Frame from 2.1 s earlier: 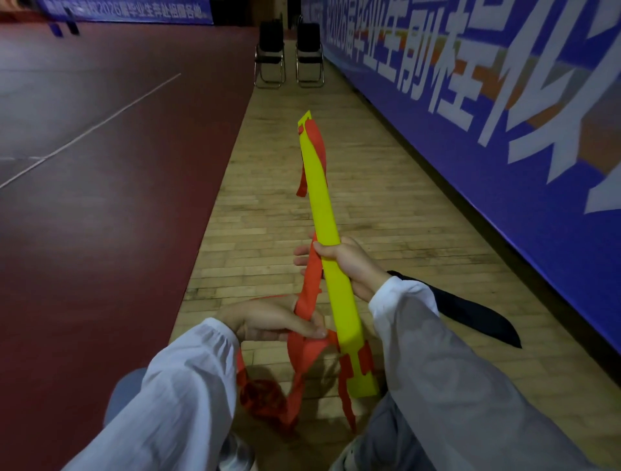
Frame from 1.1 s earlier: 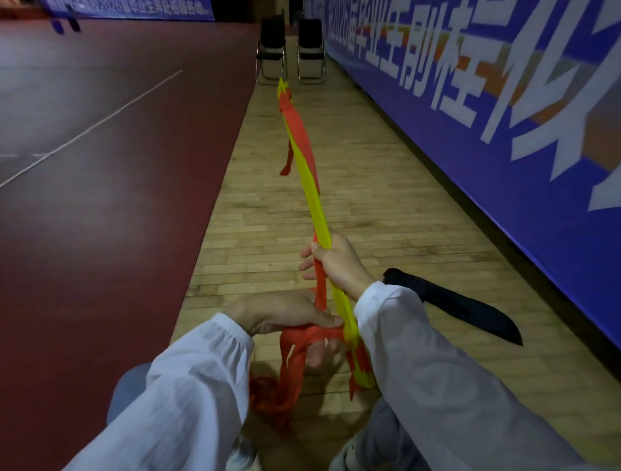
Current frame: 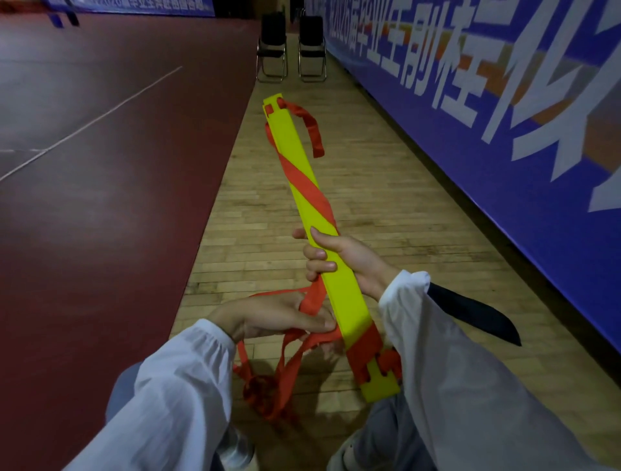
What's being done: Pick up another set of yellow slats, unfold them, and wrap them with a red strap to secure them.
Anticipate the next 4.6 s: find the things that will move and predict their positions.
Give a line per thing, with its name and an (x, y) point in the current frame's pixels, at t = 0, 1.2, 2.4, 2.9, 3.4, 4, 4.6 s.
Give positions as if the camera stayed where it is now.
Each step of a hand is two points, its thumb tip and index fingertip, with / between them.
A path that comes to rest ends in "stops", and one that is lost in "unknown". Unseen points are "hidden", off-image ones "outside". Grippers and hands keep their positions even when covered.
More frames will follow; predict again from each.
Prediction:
yellow slats with red strap: (324, 238) (330, 218) (331, 253) (334, 237) (326, 236) (318, 243) (319, 253)
left hand: (339, 324)/(334, 340) (328, 319)/(341, 324) (349, 327)/(349, 339) (321, 323)/(332, 324) (351, 305)/(345, 331) (357, 311)/(336, 337) (355, 321)/(344, 350)
right hand: (305, 229)/(291, 236) (312, 223)/(302, 224) (314, 227)/(294, 235) (317, 213)/(302, 220) (312, 224)/(303, 231) (319, 211)/(303, 237) (310, 230)/(302, 242)

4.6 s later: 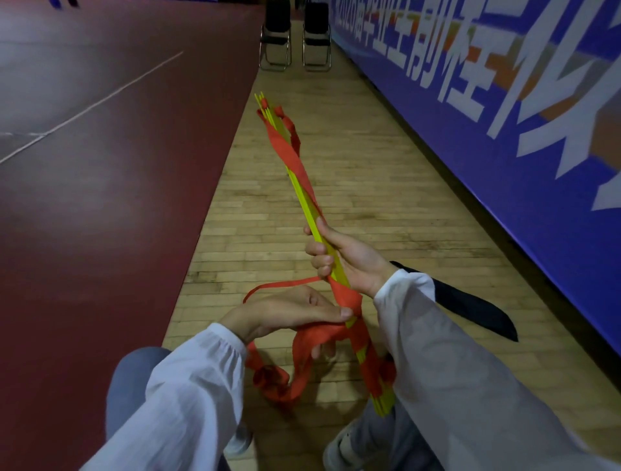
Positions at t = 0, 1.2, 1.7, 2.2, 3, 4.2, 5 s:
yellow slats with red strap: (324, 243) (326, 261) (311, 249) (284, 244) (285, 219) (261, 212) (256, 218)
left hand: (359, 312)/(348, 340) (354, 314)/(333, 346) (353, 301)/(334, 333) (316, 281)/(313, 297) (270, 254)/(277, 256) (281, 224)/(289, 247) (281, 236)/(281, 251)
right hand: (314, 220)/(307, 231) (319, 215)/(288, 242) (300, 217)/(293, 244) (313, 310)/(290, 279) (304, 251)/(298, 253) (282, 234)/(279, 233) (279, 248)/(282, 252)

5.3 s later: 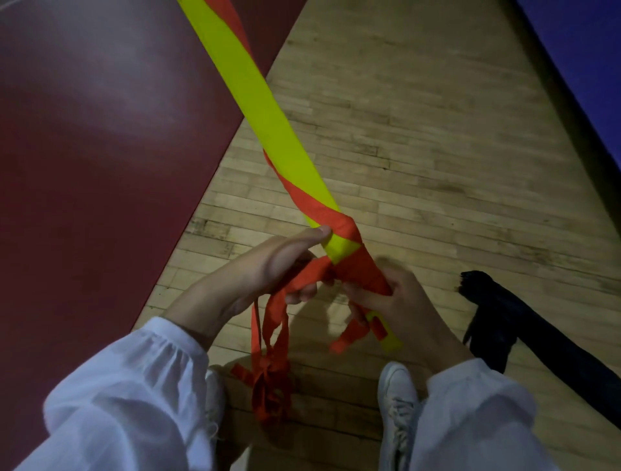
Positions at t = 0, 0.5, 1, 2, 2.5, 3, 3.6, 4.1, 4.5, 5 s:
yellow slats with red strap: (306, 185) (276, 188) (286, 181) (302, 197) (287, 196) (272, 196) (280, 194) (274, 202) (276, 205) (280, 208)
left hand: (336, 227)/(335, 280) (341, 238)/(320, 287) (348, 230)/(340, 279) (344, 258)/(334, 300) (326, 209)/(337, 288) (340, 227)/(333, 275) (345, 232)/(339, 279) (339, 235)/(327, 283) (329, 239)/(328, 276) (330, 257)/(334, 280)
right hand: (339, 283)/(348, 295) (329, 289)/(328, 290) (355, 252)/(328, 287) (341, 312)/(335, 304) (338, 298)/(341, 290) (329, 291)/(332, 282) (353, 264)/(334, 300) (350, 267)/(343, 280) (344, 270)/(340, 270) (334, 292)/(339, 280)

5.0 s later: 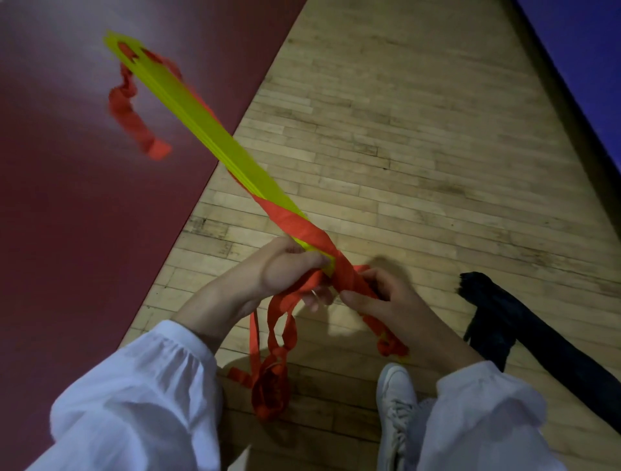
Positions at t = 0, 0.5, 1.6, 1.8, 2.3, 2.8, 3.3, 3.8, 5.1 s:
yellow slats with red strap: (281, 209) (302, 221) (290, 217) (294, 219) (278, 219) (295, 224) (301, 219) (298, 220) (302, 216)
left hand: (331, 258)/(336, 282) (337, 259)/(342, 288) (341, 240)/(343, 282) (343, 236)/(342, 286) (337, 234)/(332, 289) (338, 261)/(343, 287) (346, 241)/(340, 294) (339, 227)/(334, 286) (349, 234)/(333, 293)
right hand: (336, 295)/(340, 282) (341, 311)/(343, 285) (358, 264)/(336, 289) (358, 264)/(337, 286) (348, 272)/(344, 276) (351, 274)/(337, 288) (349, 276)/(349, 280) (340, 279)/(363, 273) (363, 266)/(348, 296)

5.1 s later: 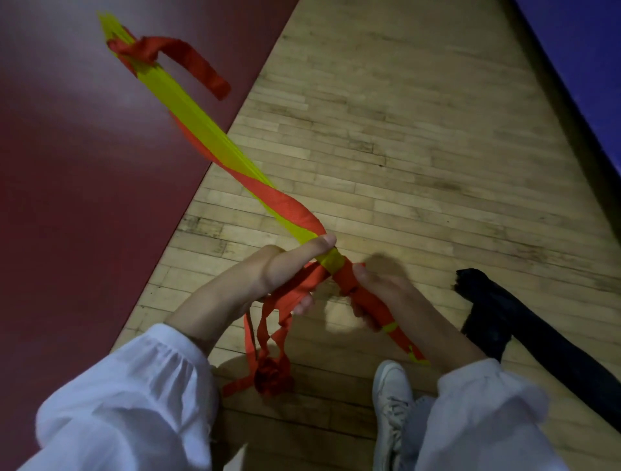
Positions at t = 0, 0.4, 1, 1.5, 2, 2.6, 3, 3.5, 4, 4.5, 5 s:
yellow slats with red strap: (291, 214) (285, 225) (290, 230) (297, 221) (285, 224) (298, 226) (303, 220) (298, 230) (319, 242) (303, 243) (296, 237)
left hand: (338, 231)/(324, 291) (331, 242)/(324, 284) (323, 254)/(333, 279) (332, 240)/(338, 284) (327, 223)/(329, 273) (337, 230)/(341, 272) (336, 230)/(331, 286) (323, 251)/(334, 276) (327, 259)/(331, 289) (334, 239)/(328, 291) (336, 244)/(332, 279)
right hand: (353, 263)/(339, 294) (347, 265)/(343, 283) (345, 272)/(346, 273) (346, 281)/(360, 270) (331, 288)/(357, 280) (355, 256)/(340, 282) (358, 260)/(343, 270) (349, 269)/(344, 265) (355, 285)/(346, 276) (336, 291)/(346, 278) (335, 280)/(340, 279)

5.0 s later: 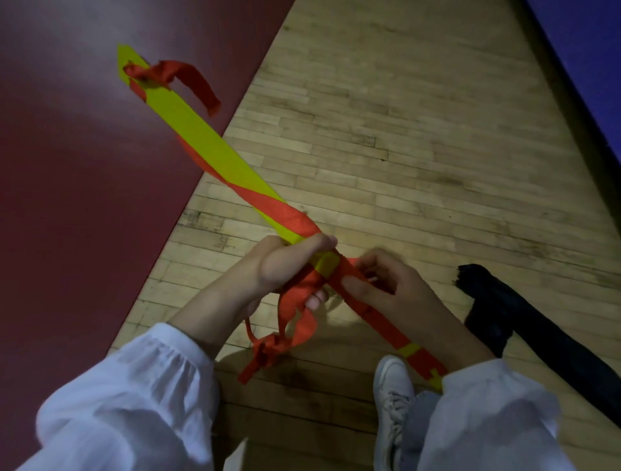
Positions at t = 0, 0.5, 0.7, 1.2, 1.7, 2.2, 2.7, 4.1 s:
yellow slats with red strap: (299, 231) (303, 231) (304, 237) (305, 244) (326, 244) (327, 239) (335, 237) (342, 226)
left hand: (340, 239)/(336, 274) (347, 238)/(336, 279) (344, 240)/(327, 292) (334, 252)/(336, 279) (339, 259)/(347, 279) (342, 254)/(340, 292) (333, 258)/(324, 291) (344, 267)/(331, 286)
right hand: (340, 275)/(343, 274) (351, 264)/(335, 282) (351, 270)/(337, 275) (344, 276)/(337, 266) (354, 273)/(343, 276) (351, 282)/(349, 269) (353, 275)/(372, 268) (359, 275)/(352, 256)

